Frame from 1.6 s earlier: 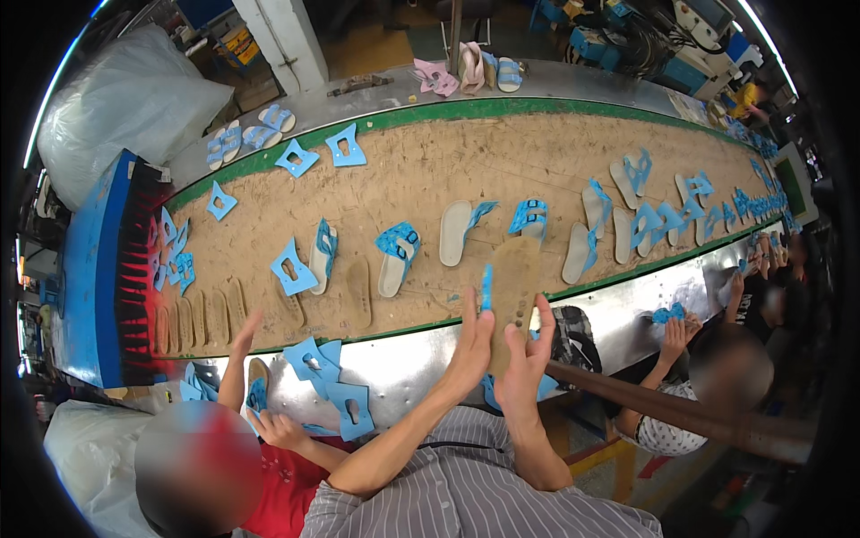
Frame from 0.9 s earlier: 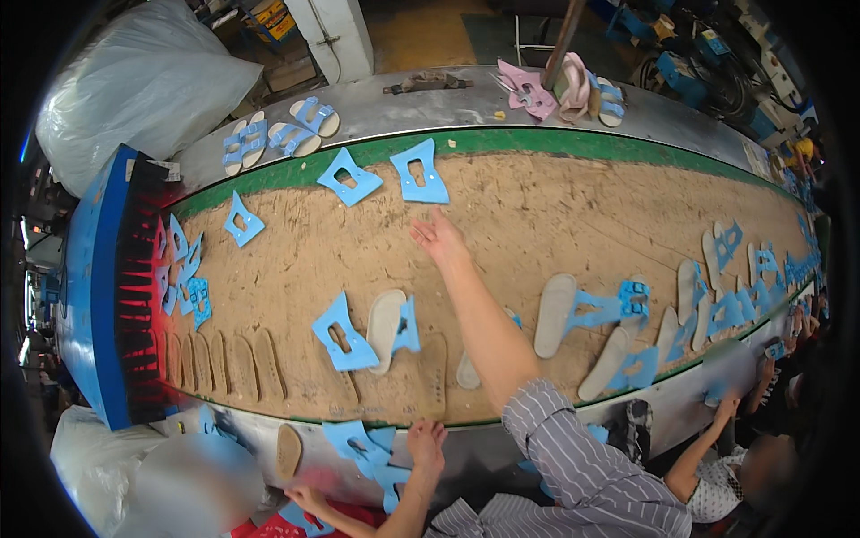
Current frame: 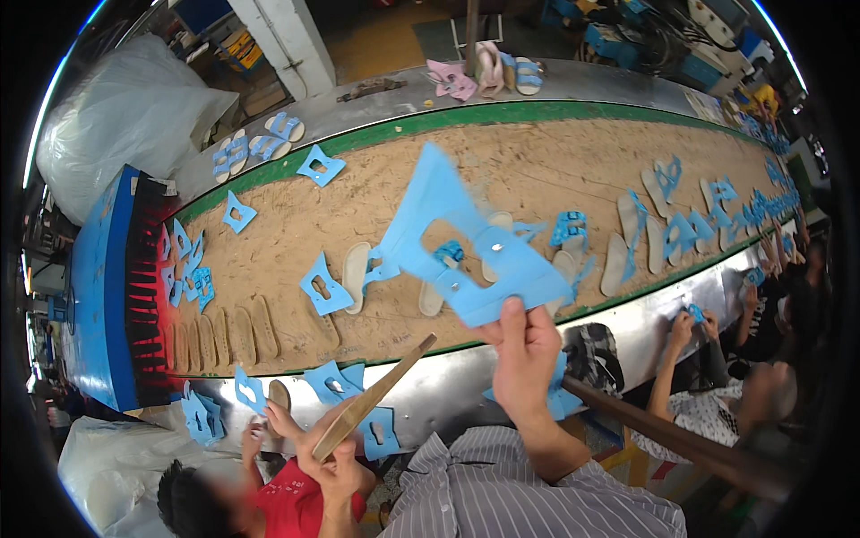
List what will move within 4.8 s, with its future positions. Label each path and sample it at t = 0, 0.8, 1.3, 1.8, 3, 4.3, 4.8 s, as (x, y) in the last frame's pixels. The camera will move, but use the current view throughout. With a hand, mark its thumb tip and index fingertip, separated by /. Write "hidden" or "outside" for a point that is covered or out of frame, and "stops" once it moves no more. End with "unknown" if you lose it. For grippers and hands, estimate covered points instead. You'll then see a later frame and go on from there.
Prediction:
tan sandal sole: (375, 397) (402, 507) (420, 484) (415, 479) (401, 362) (479, 313) (479, 313)
blue sandal strap: (464, 242) (428, 408) (400, 411) (355, 416) (344, 385) (513, 319) (513, 319)
left hand: (348, 439)/(338, 414) (403, 528)/(389, 528) (418, 519)/(410, 518) (412, 513)/(403, 506) (298, 441)/(320, 407) (381, 381)/(384, 377) (340, 340)/(343, 341)
right hand: (513, 299)/(496, 282) (471, 444)/(473, 424) (491, 489)/(487, 448) (431, 489)/(423, 475) (377, 444)/(416, 371) (389, 324)/(401, 318) (339, 289)/(344, 292)

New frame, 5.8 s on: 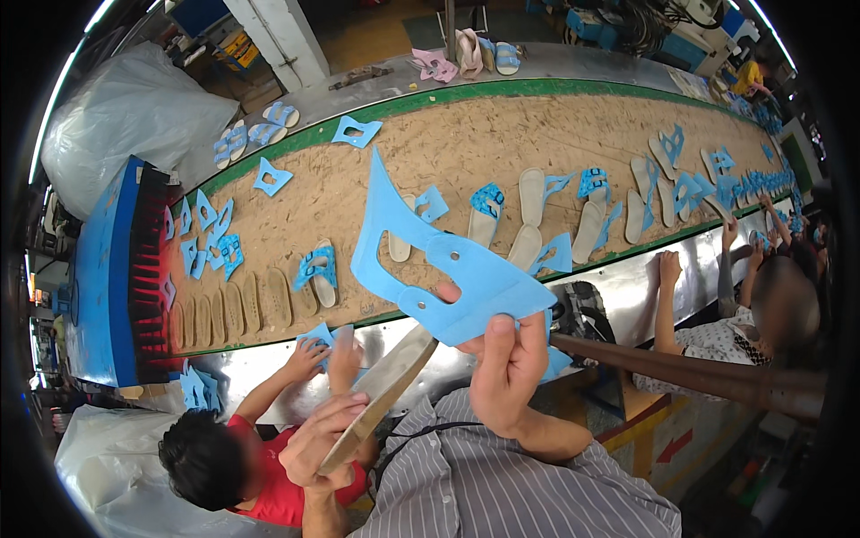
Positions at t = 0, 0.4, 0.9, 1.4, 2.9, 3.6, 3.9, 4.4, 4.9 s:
tan sandal sole: (380, 397) (377, 406) (387, 383) (385, 374) (363, 327) (441, 288) (449, 265) stops
blue sandal strap: (443, 269) (428, 286) (387, 289) (360, 284) (334, 356) (421, 295) (473, 253) stops
tan sandal sole: (304, 293) (304, 293) (304, 293) (304, 293) (304, 293) (304, 293) (304, 293) (304, 293) (262, 306)
blue sandal strap: (356, 130) (356, 130) (356, 130) (356, 130) (356, 130) (356, 130) (356, 130) (355, 137) (336, 148)
left hand: (354, 438)/(350, 440) (362, 434)/(349, 441) (407, 421)/(394, 408) (396, 405)/(386, 387) (290, 323)/(320, 293) (391, 328)/(384, 307) (361, 340)/(361, 333) (325, 333)/(325, 338) (258, 325)/(255, 326)
right hand: (497, 318)/(483, 288) (476, 342)/(473, 316) (461, 351)/(456, 320) (424, 360)/(414, 336) (367, 371)/(388, 302) (428, 297)/(451, 274) (389, 247)/(404, 236) (376, 133)/(389, 135) (358, 146)/(370, 150)

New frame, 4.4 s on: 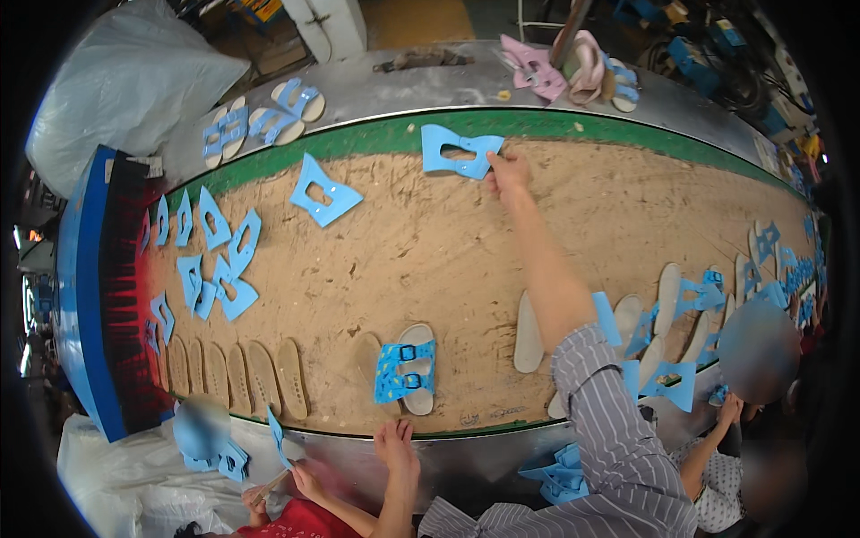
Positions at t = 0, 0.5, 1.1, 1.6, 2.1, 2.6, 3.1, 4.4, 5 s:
tan sandal sole: (370, 360) (320, 414) (383, 535) outside outside outside outside outside (476, 492)
blue sandal strap: (460, 152) (427, 162) (524, 463) outside outside outside outside outside (418, 494)
left hand: (391, 421)/(389, 422) (314, 438)/(308, 434) outside outside outside outside outside outside outside/(429, 537)
right hand: (490, 154)/(503, 157) (460, 165)/(474, 173) (576, 467)/(553, 434) outside outside outside outside outside outside

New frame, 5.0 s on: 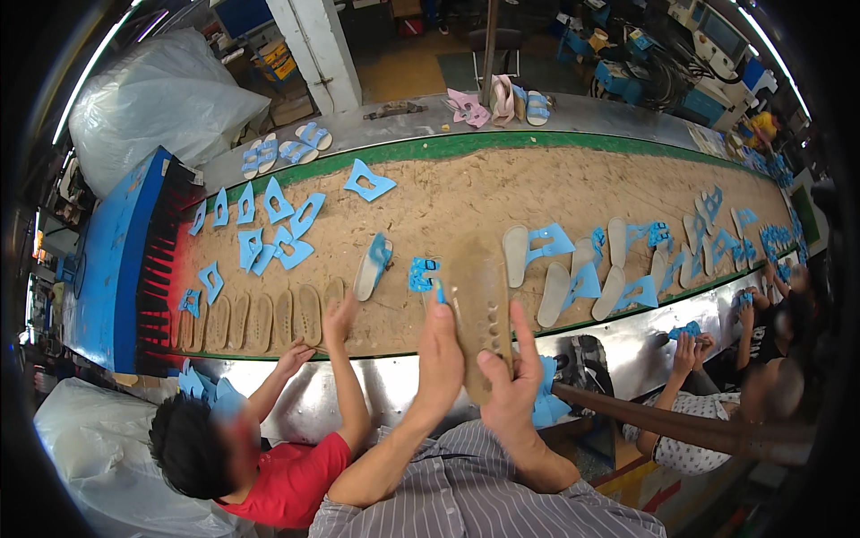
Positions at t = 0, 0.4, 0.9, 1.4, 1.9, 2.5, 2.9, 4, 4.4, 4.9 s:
tan sandal sole: (481, 316) (490, 294) stops
blue sandal strap: (441, 293) (519, 280) stops
tan sandal sole: (335, 296) (335, 296) (335, 296) (320, 322) (346, 407) (356, 461) (368, 440) (304, 400) (341, 318) (342, 374)
blue sandal strap: (367, 182) (367, 182) (369, 182) (396, 184) (398, 297) (374, 378) (305, 404) (294, 365) (291, 355) (376, 386)
left hand: (440, 309)/(451, 289) (444, 359)/(439, 353) (372, 377)/(374, 379) (314, 335)/(314, 332) (315, 448)/(315, 432) (357, 492)/(344, 486) (371, 477)/(358, 465) (306, 402)/(305, 393) (268, 389)/(297, 349) (280, 361)/(331, 341)
right hand: (483, 354)/(509, 305) (461, 302)/(478, 277) (386, 190)/(387, 200) (438, 200)/(438, 200) (464, 345)/(453, 317) (427, 416)/(432, 398) (429, 442)/(427, 404) (326, 414)/(319, 377) (345, 411)/(384, 341) (355, 437)/(377, 378)

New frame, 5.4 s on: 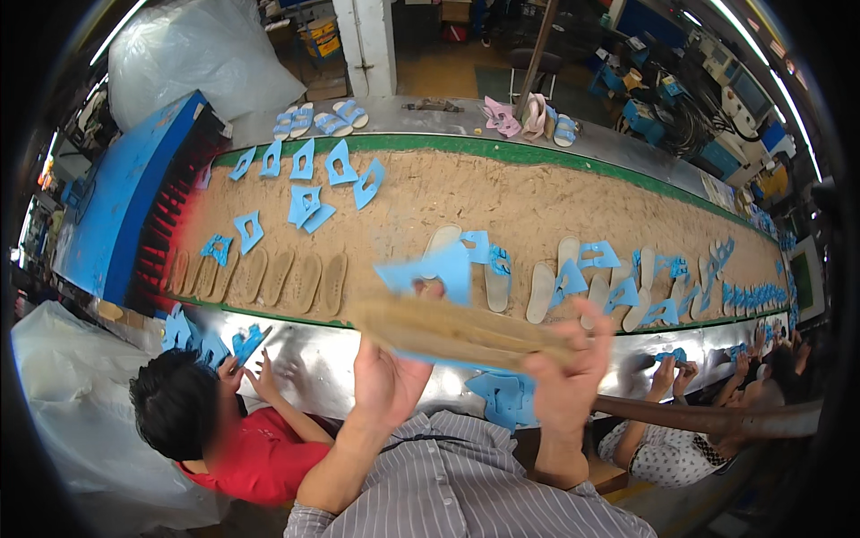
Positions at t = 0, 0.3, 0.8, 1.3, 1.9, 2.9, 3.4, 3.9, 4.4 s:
tan sandal sole: (464, 335) (542, 378) (530, 363) (525, 371) (444, 419) (464, 332) (359, 312) (373, 337) (370, 332)
blue sandal strap: (430, 276) (496, 313) (493, 315) (490, 338) (440, 356) (463, 307) (394, 291) (407, 341) (345, 323)
left hand: (367, 310)/(419, 286) (426, 346)/(452, 329) (425, 363)/(432, 354) (431, 381)/(426, 343) (371, 388)/(377, 364) (372, 351)/(359, 308) (331, 316)/(327, 289) (333, 314)/(342, 290) (346, 306)/(347, 287)
right hand: (522, 360)/(565, 304) (622, 353)/(621, 313) (599, 311)/(592, 297) (513, 395)/(567, 343) (415, 495)/(463, 429) (527, 310)/(518, 309) (391, 342)/(379, 361) (413, 302)/(389, 280) (386, 296)/(376, 292)

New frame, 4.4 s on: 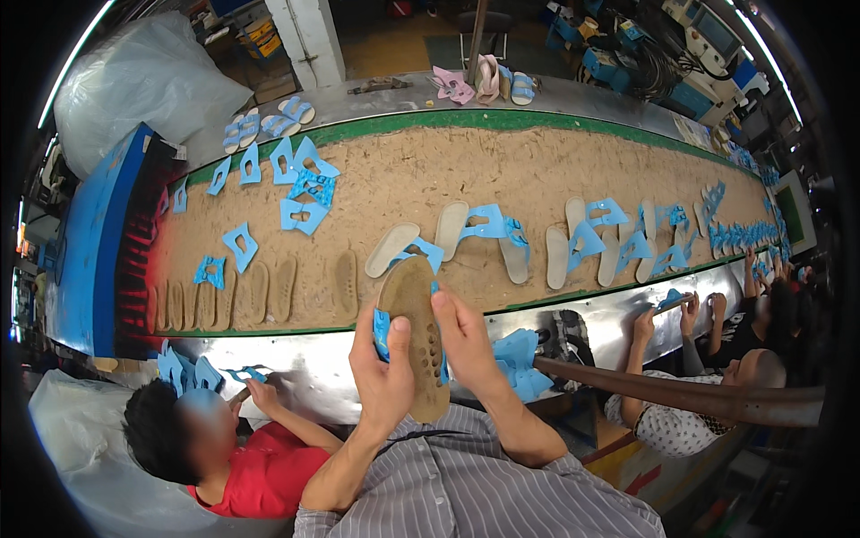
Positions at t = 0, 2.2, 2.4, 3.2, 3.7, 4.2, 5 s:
tan sandal sole: (414, 336) (498, 274) stops
blue sandal strap: (383, 332) (493, 266) stops
tan sandal sole: (345, 285) (340, 309) (320, 309) (327, 401) (334, 397) (350, 369) (306, 360)
blue sandal strap: (313, 187) (352, 184) (358, 203) (355, 284) (339, 308) (285, 298) (283, 294)
left hand: (404, 321)/(394, 298) (314, 314)/(311, 312) (289, 329)/(284, 323) (301, 431)/(292, 443) (309, 439)/(295, 438) (321, 424)/(307, 408) (290, 373)/(278, 350)
right hand: (436, 297)/(418, 294) (369, 172)/(370, 175) (408, 194)/(400, 192) (409, 345)/(406, 312) (374, 362)/(381, 347) (362, 378)/(368, 349) (317, 373)/(296, 341)

